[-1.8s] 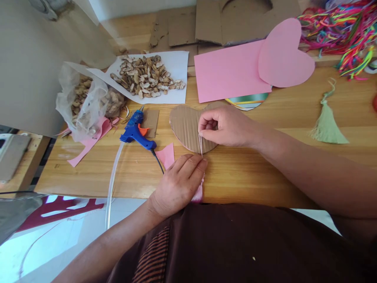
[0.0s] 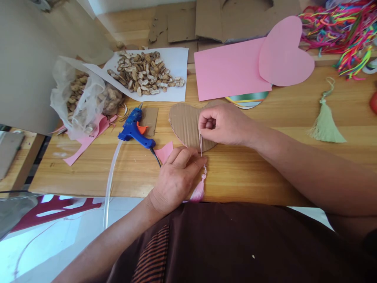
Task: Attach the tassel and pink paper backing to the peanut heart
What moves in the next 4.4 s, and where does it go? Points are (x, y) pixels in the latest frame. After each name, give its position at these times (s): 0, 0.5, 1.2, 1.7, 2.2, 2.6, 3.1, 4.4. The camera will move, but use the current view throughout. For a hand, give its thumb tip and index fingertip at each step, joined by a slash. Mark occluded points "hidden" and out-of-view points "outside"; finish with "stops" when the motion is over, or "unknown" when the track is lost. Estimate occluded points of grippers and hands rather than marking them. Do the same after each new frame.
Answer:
small pink paper scrap: (165, 153) (165, 153) (165, 153) (167, 165) (179, 165) (195, 171) stops
left hand: (201, 166)/(208, 158) (201, 169)/(209, 160) (173, 149)/(173, 145) (168, 148)/(167, 144) (180, 154)/(179, 157) (198, 161)/(204, 151) (196, 163)/(205, 154) (197, 164)/(207, 158)

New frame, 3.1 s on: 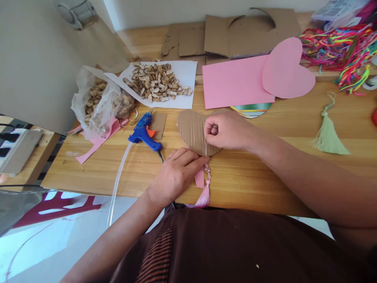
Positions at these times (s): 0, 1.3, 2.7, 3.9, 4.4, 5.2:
small pink paper scrap: (200, 176) (201, 175) (201, 169) stops

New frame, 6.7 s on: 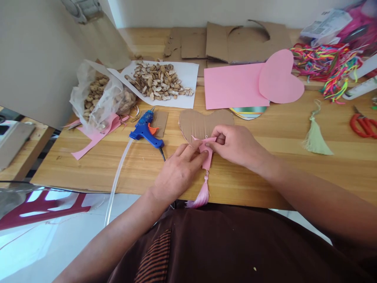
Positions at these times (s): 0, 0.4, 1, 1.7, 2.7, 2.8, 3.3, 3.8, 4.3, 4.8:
left hand: (195, 160)/(207, 153) (199, 163)/(209, 151) (199, 164)/(209, 152) (199, 163)/(209, 152) (201, 162)/(209, 151) (201, 162)/(209, 150) (197, 160)/(205, 154) (198, 160)/(209, 153) (201, 167)/(211, 158) (190, 158)/(202, 149)
right hand: (208, 143)/(213, 145) (212, 138)/(212, 140) (213, 134)/(213, 138) (210, 134)/(208, 137) (217, 137)/(214, 140) (218, 142)/(213, 143) (220, 147)/(212, 146) (220, 151)/(211, 147) (221, 151)/(212, 149) (220, 152)/(206, 144)

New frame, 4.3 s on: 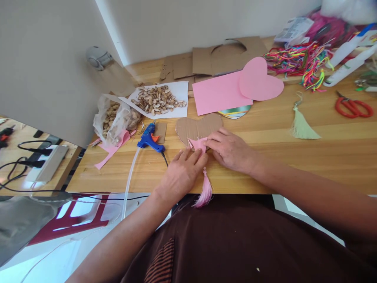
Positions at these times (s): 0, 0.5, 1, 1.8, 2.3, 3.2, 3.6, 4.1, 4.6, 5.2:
left hand: (197, 164)/(206, 155) (186, 156)/(196, 148) (194, 157)/(201, 151) (197, 143)/(199, 146) (199, 154)/(204, 157) (198, 156)/(202, 158) (199, 158)/(203, 160) (198, 157)/(201, 160) (198, 155)/(200, 157) (193, 143)/(195, 143)
right hand: (213, 148)/(206, 148) (213, 149)/(200, 144) (212, 147)/(200, 145) (213, 145)/(203, 147) (211, 147)/(201, 148) (214, 155)/(202, 149) (211, 152)/(198, 146) (213, 155)/(202, 152) (211, 145)/(201, 145) (219, 149)/(210, 150)

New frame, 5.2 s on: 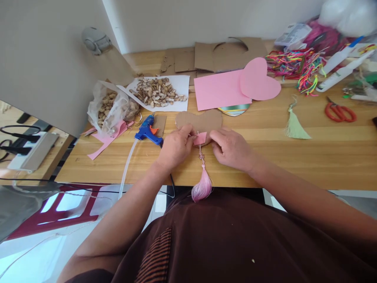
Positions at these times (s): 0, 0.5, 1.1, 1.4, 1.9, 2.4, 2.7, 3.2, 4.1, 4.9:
small pink paper scrap: (200, 139) (200, 137) (185, 117) (201, 135) (202, 136) (203, 136) (173, 121) (195, 131) (202, 134) (202, 130)
left hand: (192, 137)/(194, 137) (192, 132)/(195, 132) (174, 121)/(175, 121) (195, 149)/(203, 147) (199, 144)/(201, 145) (193, 135)/(197, 137) (165, 122)/(162, 123) (187, 144)/(192, 144) (195, 144)/(200, 147) (193, 137)/(198, 140)
right hand: (218, 144)/(209, 144) (214, 151)/(199, 149) (216, 149)/(200, 146) (218, 148)/(202, 142) (218, 149)/(202, 144) stops

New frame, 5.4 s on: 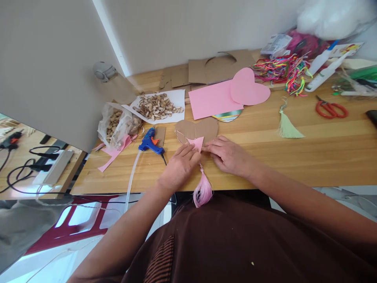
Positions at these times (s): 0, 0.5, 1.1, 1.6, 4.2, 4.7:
small pink paper scrap: (197, 144) (195, 144) (156, 137) (104, 143) outside outside
left hand: (194, 157)/(201, 155) (194, 160)/(202, 156) (146, 143)/(145, 141) (108, 156)/(114, 152) (307, 81)/(310, 69) (257, 116)/(249, 105)
right hand: (212, 153)/(199, 151) (212, 153)/(200, 151) (213, 153)/(201, 151) (217, 143)/(209, 142) unknown

